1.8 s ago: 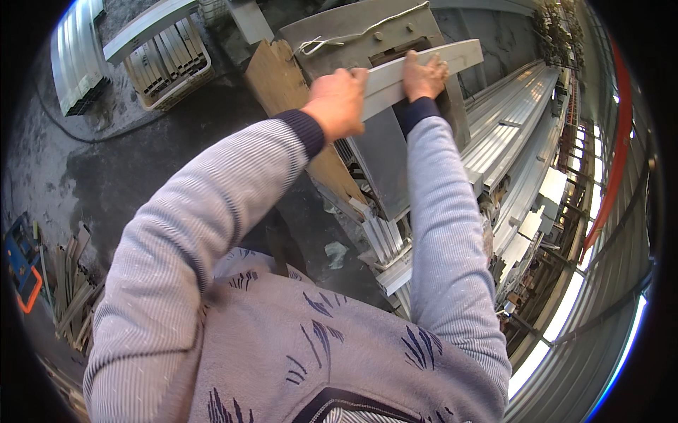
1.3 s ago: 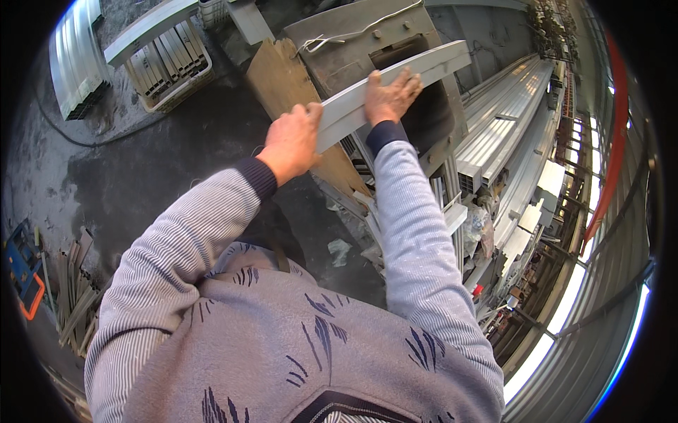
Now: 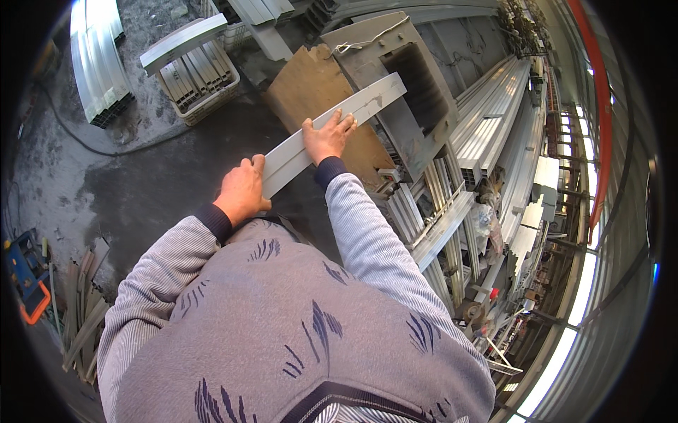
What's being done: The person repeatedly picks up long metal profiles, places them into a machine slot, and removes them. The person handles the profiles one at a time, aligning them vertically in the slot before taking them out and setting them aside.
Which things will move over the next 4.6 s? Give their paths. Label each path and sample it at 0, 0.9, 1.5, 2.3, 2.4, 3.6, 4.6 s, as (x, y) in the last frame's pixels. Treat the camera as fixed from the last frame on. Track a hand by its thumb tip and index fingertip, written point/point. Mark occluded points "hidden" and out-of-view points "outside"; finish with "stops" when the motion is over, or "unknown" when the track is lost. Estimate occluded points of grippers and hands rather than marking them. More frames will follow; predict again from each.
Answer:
long silver rectangular metal profile: (326, 131) (291, 106) (264, 110) (205, 66) (203, 67) (202, 65) (196, 66)
left hand: (265, 204)/(257, 162) (226, 213)/(230, 178) (205, 213)/(241, 201) (185, 127)/(159, 111) (182, 127)/(157, 109) (182, 93)/(181, 79) (181, 90)/(178, 79)
right hand: (309, 121)/(342, 110) (303, 97)/(280, 92) (224, 99)/(235, 102) (320, 69)/(338, 58) (332, 71)/(349, 61) (403, 95)/(409, 97) (404, 95)/(412, 97)

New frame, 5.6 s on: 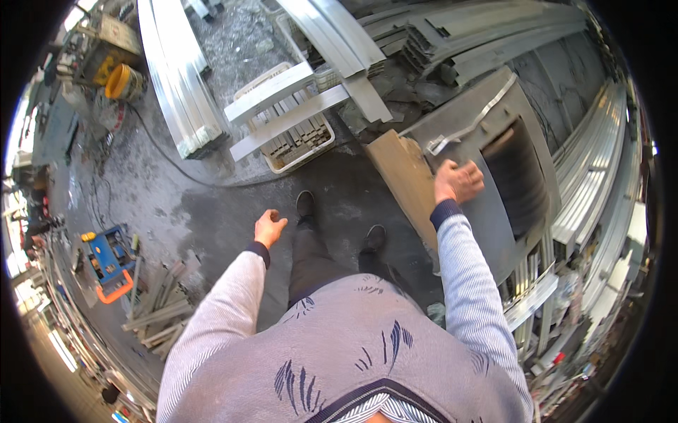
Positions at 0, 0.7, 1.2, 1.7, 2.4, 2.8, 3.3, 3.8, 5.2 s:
long silver metal profile with handwritten mark: (531, 301) (531, 301) (531, 301) (515, 312) (516, 313) (545, 307) (507, 277) (480, 223) (467, 219)
left hand: (286, 223)/(277, 215) (283, 256)/(277, 248) (327, 267)/(324, 255) (339, 301)/(332, 290) (344, 321)/(334, 312) (400, 308)/(390, 286) (425, 320)/(426, 305) (411, 280)/(402, 266) (398, 271)/(394, 258)
right hand: (455, 166)/(470, 164) (443, 299)/(450, 294) (441, 347)/(445, 345) (486, 317)/(495, 325) (505, 315)/(502, 313) (531, 313)/(528, 299) (464, 295)/(477, 279) (438, 233)/(460, 230) (441, 205)/(472, 194)

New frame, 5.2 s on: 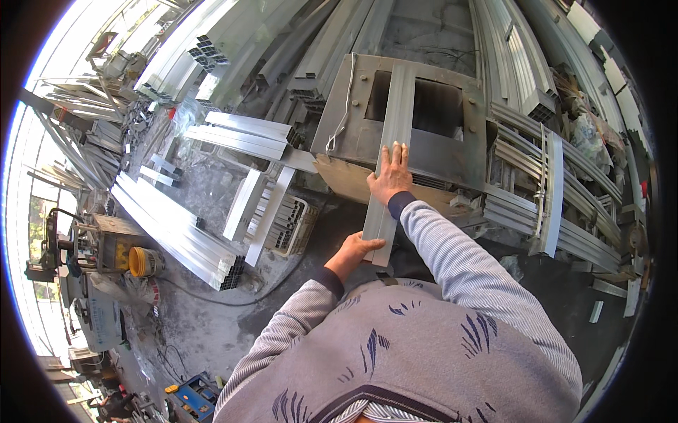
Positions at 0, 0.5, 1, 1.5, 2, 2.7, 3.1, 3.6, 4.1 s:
long silver metal profile with handwritten mark: (392, 162) (381, 194) (396, 114) (390, 112) (376, 170) (368, 166) (393, 97) (395, 101) (382, 168)
left hand: (384, 241)/(381, 237) (371, 276)/(370, 268) (387, 187)/(386, 186) (383, 187)/(380, 187) (361, 255)/(360, 249) (344, 261)/(358, 258) (382, 186)/(355, 174) (391, 185)/(363, 168) (370, 262)/(348, 246)
right hand: (375, 174)/(387, 146) (362, 209)/(376, 179) (376, 127)/(388, 104) (373, 126)/(383, 102) (357, 188)/(371, 160) (355, 180)/(375, 151) (378, 117)/(393, 95) (372, 126)/(384, 102) (357, 201)/(371, 172)

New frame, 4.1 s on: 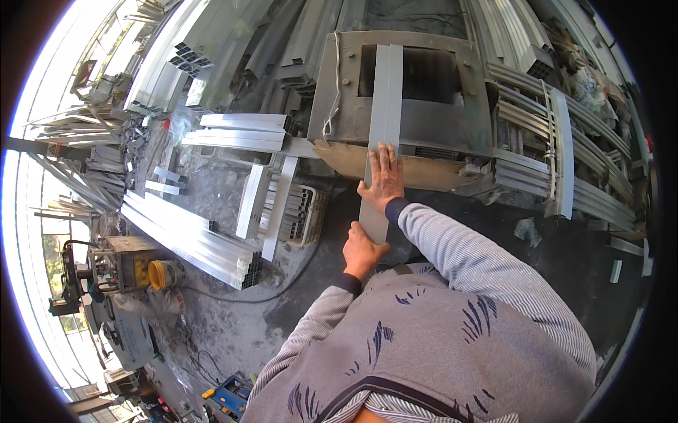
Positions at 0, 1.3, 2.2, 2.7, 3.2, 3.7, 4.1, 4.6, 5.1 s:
long silver metal profile with handwritten mark: (383, 146) (380, 77) (376, 170) (374, 192) (377, 195) (387, 172) (392, 101) (391, 81) (387, 142)
left hand: (385, 243)/(360, 229) (390, 159)/(361, 143) (373, 267)/(347, 250) (368, 285)/(343, 269) (366, 277)/(352, 262) (384, 259)/(383, 254) (397, 175)/(396, 177) (397, 148)/(396, 150) (387, 224)/(387, 222)
right hand: (363, 183)/(373, 150) (363, 98)/(372, 71) (353, 207)/(366, 175) (379, 198)/(391, 181) (372, 202)/(380, 197) (373, 194)/(393, 179) (384, 115)/(402, 87) (383, 91)/(395, 68) (376, 159)/(391, 129)

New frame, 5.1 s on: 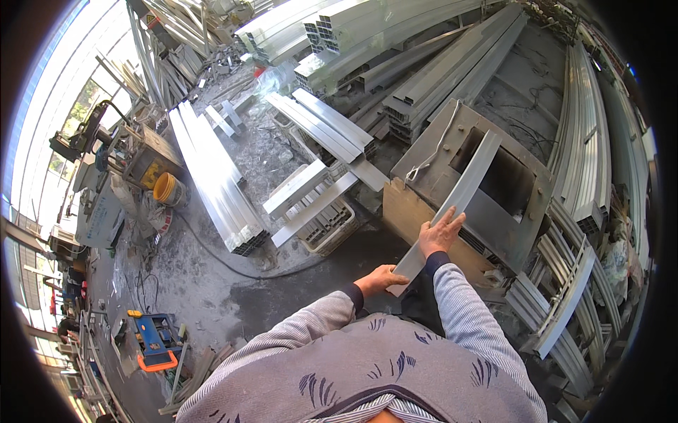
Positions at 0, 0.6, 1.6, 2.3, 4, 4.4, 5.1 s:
long silver metal profile with handwritten mark: (448, 215) (428, 225) (462, 194) (418, 228) (434, 221) (439, 203) (478, 155)
left hand: (408, 280)/(407, 278) (380, 297)/(383, 292) (422, 258)/(421, 258) (365, 303)/(367, 297) (380, 297)/(371, 280) (389, 284)/(379, 266) (450, 214)/(438, 194)
right hand: (430, 223)/(457, 207) (402, 240)/(430, 225) (442, 205)/(468, 191) (388, 246)/(422, 230) (400, 244)/(419, 221) (406, 228)/(422, 206) (461, 160)/(471, 142)

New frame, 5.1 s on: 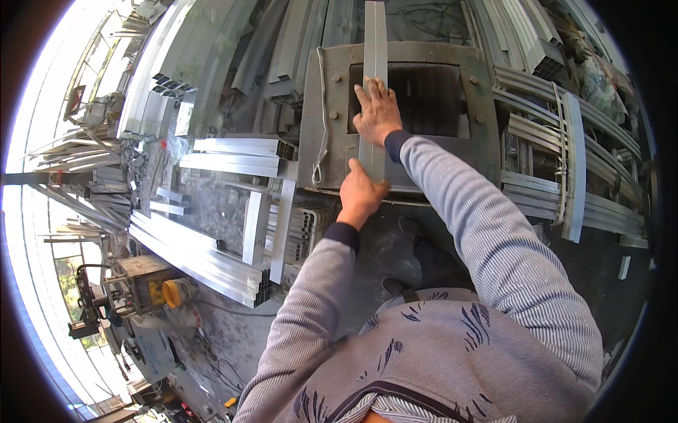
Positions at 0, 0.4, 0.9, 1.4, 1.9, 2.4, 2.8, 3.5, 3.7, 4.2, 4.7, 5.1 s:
long silver metal profile with handwritten mark: (374, 95) (373, 149) (368, 198) (359, 235) (309, 288) (346, 200) (376, 154) (370, 180) (370, 204) (371, 194) (374, 115) (372, 156)
left hand: (384, 181)/(359, 169) (379, 251)/(357, 243) (368, 291)/(348, 282) (354, 320)/(335, 310) (265, 350)/(247, 351) (363, 301)/(344, 295) (381, 244)/(381, 238) (371, 273)/(372, 264) (371, 295)/(370, 284) (374, 285)/(372, 278) (379, 188)/(379, 191) (378, 248)/(381, 244)
right hand: (360, 113)/(358, 86) (359, 191)/(356, 160) (348, 239)/(351, 210) (363, 269)/(345, 244) (327, 275)/(314, 268) (329, 209)/(346, 195) (361, 138)/(387, 112) (356, 177)/(376, 152) (359, 208)/(378, 183) (358, 198)/(377, 172) (365, 93)/(381, 74) (361, 151)/(378, 124)

